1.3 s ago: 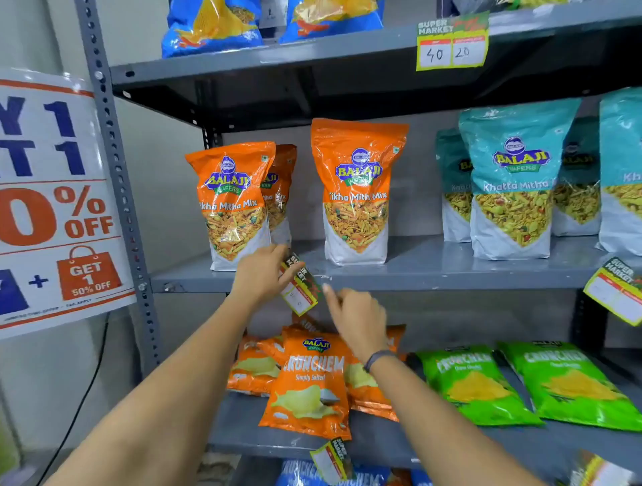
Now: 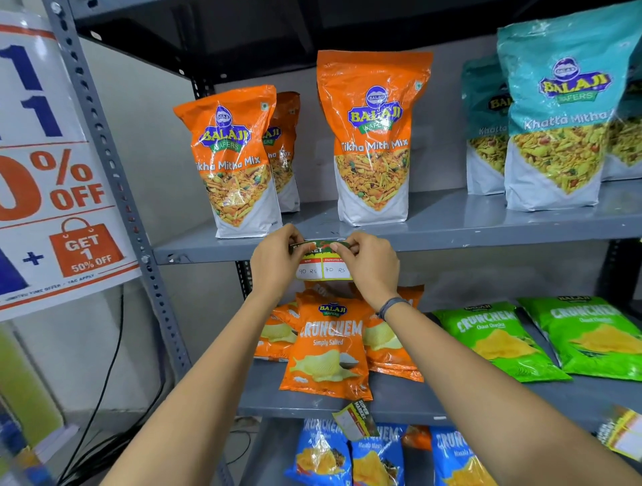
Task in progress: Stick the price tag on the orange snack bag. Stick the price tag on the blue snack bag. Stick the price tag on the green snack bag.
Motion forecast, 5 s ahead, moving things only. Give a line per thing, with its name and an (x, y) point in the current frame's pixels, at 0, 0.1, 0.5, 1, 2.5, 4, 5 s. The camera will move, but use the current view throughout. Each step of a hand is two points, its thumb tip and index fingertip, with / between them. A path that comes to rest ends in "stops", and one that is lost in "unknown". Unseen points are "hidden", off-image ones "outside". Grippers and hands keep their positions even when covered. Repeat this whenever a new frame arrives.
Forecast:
yellow supermarket price tag: (623, 433) (623, 433) (623, 433) (623, 433) (623, 433) (634, 447) (630, 435)
left hand: (312, 242)/(300, 244) (313, 242)/(300, 246) (319, 238)/(299, 240) (619, 224)/(601, 225) outside (601, 430)/(619, 447) (610, 418)/(591, 427)
right hand: (334, 239)/(345, 246) (333, 237)/(346, 246) (345, 233)/(356, 244) outside outside (604, 411)/(600, 402) (625, 433)/(639, 431)

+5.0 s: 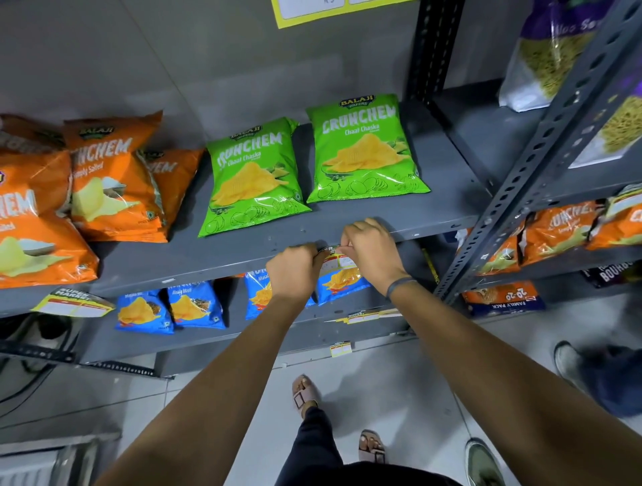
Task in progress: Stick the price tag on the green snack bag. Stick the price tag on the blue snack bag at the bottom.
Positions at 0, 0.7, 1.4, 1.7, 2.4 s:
yellow supermarket price tag: (339, 258) (313, 261) (305, 267) stops
yellow supermarket price tag: (73, 303) (73, 303) (72, 303) (80, 314) (86, 311)
left hand: (326, 246)/(315, 255) (306, 252)/(283, 262) (70, 293)/(60, 287) (78, 286)/(78, 291) (75, 304)/(84, 304)
right hand: (339, 255)/(349, 252) (321, 258)/(323, 252) (101, 304)/(103, 313) (99, 300)/(106, 315) (115, 307)/(120, 311)

